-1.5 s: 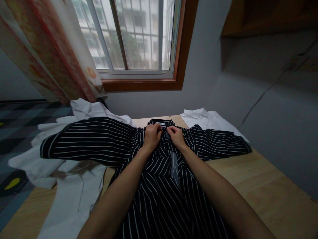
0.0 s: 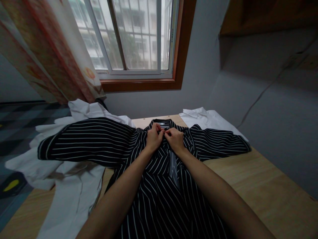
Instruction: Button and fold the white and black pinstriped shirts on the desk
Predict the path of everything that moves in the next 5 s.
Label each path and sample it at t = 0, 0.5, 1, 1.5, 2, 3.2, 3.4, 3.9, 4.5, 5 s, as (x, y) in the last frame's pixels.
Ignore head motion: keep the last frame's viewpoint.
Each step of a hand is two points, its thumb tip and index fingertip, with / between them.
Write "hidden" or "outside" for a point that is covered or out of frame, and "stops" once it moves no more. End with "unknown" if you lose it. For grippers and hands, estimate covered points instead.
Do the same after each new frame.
left hand: (163, 131)/(160, 129) (161, 132)/(160, 131) (154, 131)/(153, 124) (156, 126)/(147, 121) (159, 131)/(154, 123) (167, 168)/(169, 163) (155, 162)/(158, 163) (159, 154)/(156, 151) (165, 160)/(162, 142) (161, 138)/(158, 133)
right hand: (165, 132)/(165, 135) (164, 132)/(165, 132) (173, 129)/(172, 125) (175, 130)/(182, 125) (167, 127)/(167, 121) (189, 155)/(185, 156) (179, 163)/(177, 165) (175, 133)/(175, 129) (177, 112)/(177, 111) (166, 133)/(165, 125)

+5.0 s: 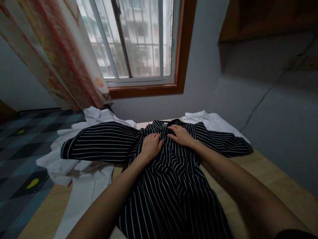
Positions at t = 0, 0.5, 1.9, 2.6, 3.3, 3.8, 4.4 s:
left hand: (164, 140)/(162, 135) (170, 142)/(163, 135) (162, 134)/(162, 132) stops
right hand: (169, 135)/(168, 128) (183, 145)/(179, 141) (177, 134)/(171, 129) (168, 132)/(168, 133) (169, 133)/(167, 131) (168, 134)/(166, 132) (166, 134)/(166, 133)

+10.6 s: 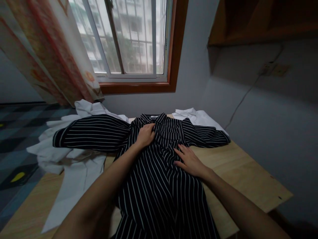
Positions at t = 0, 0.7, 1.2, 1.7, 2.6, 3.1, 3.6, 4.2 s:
left hand: (153, 131)/(155, 125) (151, 158)/(150, 161) (156, 142)/(150, 139) (152, 143)/(152, 142) (155, 142)/(152, 144) (155, 141)/(153, 142) (155, 139)/(156, 141) (155, 139)/(156, 140)
right hand: (176, 162)/(174, 149) (180, 156)/(178, 152) (177, 141)/(174, 139) (160, 145)/(161, 141) (157, 139)/(157, 139) stops

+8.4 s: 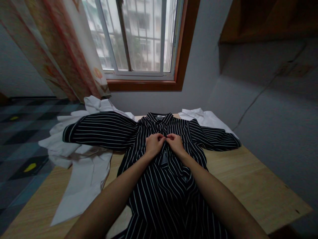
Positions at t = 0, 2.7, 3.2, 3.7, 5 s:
left hand: (164, 138)/(164, 139) (164, 137)/(164, 139) (162, 136)/(163, 138) (162, 136)/(164, 139) (162, 150)/(158, 137)
right hand: (166, 139)/(166, 137) (165, 140)/(164, 139) (164, 139)/(164, 138) (165, 138)/(165, 137) (170, 135)/(171, 129)

